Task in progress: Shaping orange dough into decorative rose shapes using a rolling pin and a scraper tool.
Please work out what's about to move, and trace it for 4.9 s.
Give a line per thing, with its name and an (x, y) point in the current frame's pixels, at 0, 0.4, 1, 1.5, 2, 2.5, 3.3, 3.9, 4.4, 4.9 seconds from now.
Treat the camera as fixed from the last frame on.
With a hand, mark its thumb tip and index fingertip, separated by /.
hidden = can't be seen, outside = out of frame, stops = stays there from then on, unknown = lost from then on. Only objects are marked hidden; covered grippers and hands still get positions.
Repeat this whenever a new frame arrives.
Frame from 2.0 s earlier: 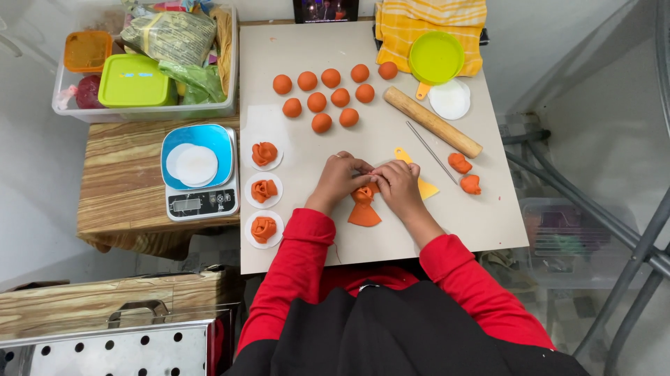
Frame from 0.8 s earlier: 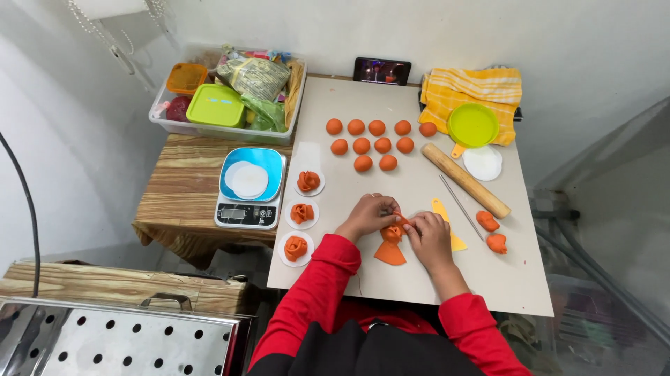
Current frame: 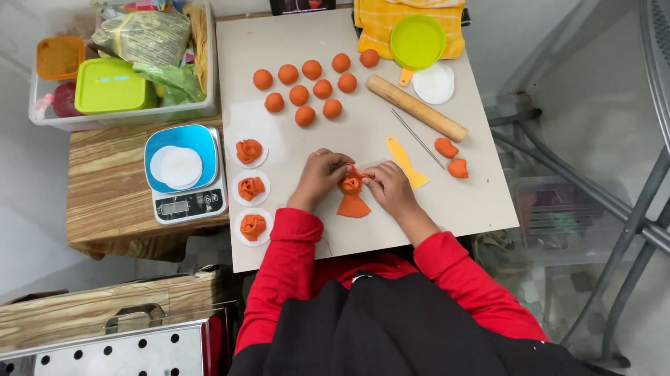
left hand: (349, 167)/(352, 164) (344, 170)/(347, 168) (335, 180)/(339, 178) (329, 190)/(340, 176) (327, 193)/(336, 176) (338, 216)/(332, 202) (337, 212)/(333, 212) (359, 223)/(352, 214) (357, 212)/(350, 216) (354, 211)/(348, 207)
right hand: (362, 178)/(362, 174) (360, 181)/(358, 175) (364, 177)/(359, 172) (364, 181)/(359, 169) (368, 182)/(360, 164) (370, 213)/(370, 201) (366, 210)/(367, 209) (362, 213)/(363, 206) (359, 208)/(361, 201) (354, 201)/(356, 200)

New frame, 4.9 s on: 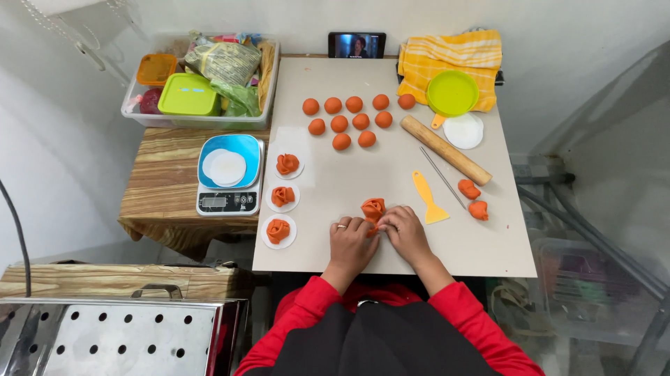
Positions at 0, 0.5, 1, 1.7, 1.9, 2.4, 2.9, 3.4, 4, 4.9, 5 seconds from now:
left hand: (376, 235)/(371, 230) (377, 225)/(373, 229) (367, 224)/(366, 228) (370, 219)/(369, 222) (369, 219)/(372, 216) (376, 222)/(377, 221) (376, 224)/(376, 226) (373, 225)/(375, 227) (374, 225)/(372, 224) (370, 224)/(364, 219) (368, 224)/(365, 218)
right hand: (377, 225)/(379, 225) (377, 229)/(377, 222) (376, 230)/(378, 214) (384, 217)/(384, 215) (383, 215)/(385, 211) (389, 204)/(387, 204) (387, 199)/(383, 196) (389, 204)/(379, 193) (391, 207)/(381, 193) (385, 207)/(380, 195) (384, 208)/(380, 194)

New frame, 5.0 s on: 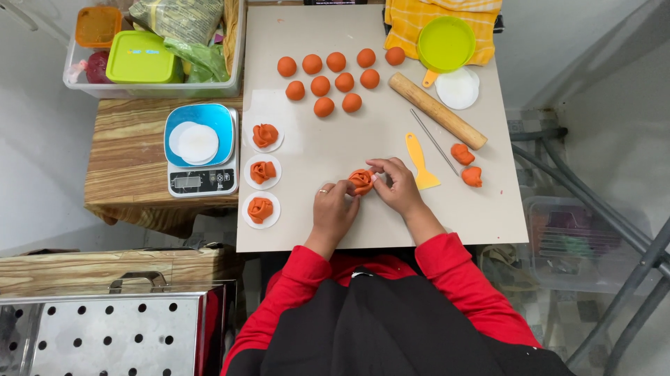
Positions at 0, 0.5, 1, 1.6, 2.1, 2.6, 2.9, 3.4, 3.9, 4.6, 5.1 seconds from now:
thin metal chopstick: (434, 142) (434, 142) (434, 142) (434, 142) (434, 142) (434, 142) (434, 142) (431, 144) (425, 148) (423, 138) (378, 218)
left hand: (356, 196)/(352, 191) (352, 191)/(349, 183) (348, 192)/(346, 178) (351, 196)/(359, 171) (355, 198)/(363, 174) (352, 199)/(362, 174) (352, 199)/(363, 175) (353, 199)/(364, 175) (351, 195)/(362, 169) (343, 183)/(352, 163) (341, 182)/(352, 168)
right hand: (373, 178)/(368, 164) (374, 177)/(368, 164) (375, 177)/(369, 165) (374, 179)/(367, 165) (375, 177)/(369, 162) (375, 176)/(371, 161) (390, 166)/(384, 158) (435, 154)/(439, 152) (428, 152)/(437, 151) (429, 148)/(437, 147) (380, 228)/(364, 227)

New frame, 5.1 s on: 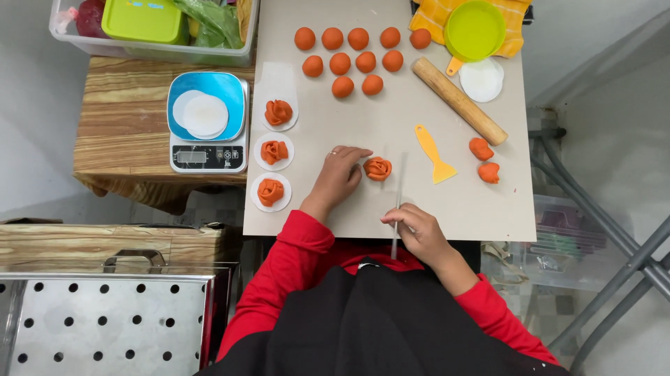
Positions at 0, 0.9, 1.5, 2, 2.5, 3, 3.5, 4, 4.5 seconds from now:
thin metal chopstick: (398, 209) (385, 208) (402, 203) (439, 145) (439, 124) (430, 121) (434, 127) (409, 124) (411, 135)
left hand: (357, 168)/(370, 154) (356, 166)/(364, 151) (357, 168)/(366, 151) (368, 177)/(371, 156) (367, 171)/(370, 159) (367, 169)/(370, 160) (366, 173)/(370, 159) (368, 183)/(372, 149) (375, 188)/(377, 156)
right hand: (397, 219)/(382, 218) (375, 217)/(373, 205) (399, 219)/(392, 198) (439, 145)/(427, 150) (439, 130)/(425, 141) (427, 132)/(414, 145) (433, 138)/(418, 148) (404, 139)/(399, 134) (409, 146)/(395, 139)

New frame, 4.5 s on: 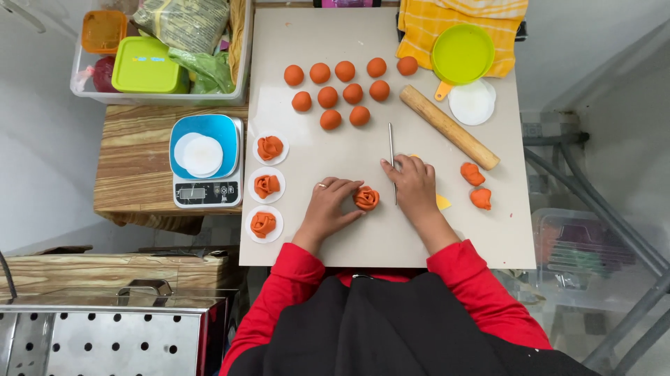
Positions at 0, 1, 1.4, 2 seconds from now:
white paper circle: (472, 102) (462, 104) (461, 107) (432, 120)
left hand: (362, 215)/(362, 184) (364, 207)/(358, 185) (363, 206)/(358, 186) (357, 197)/(352, 178)
right hand: (397, 172)/(384, 165) (459, 119)/(464, 102) (457, 124)/(469, 101) (436, 118)/(449, 98)

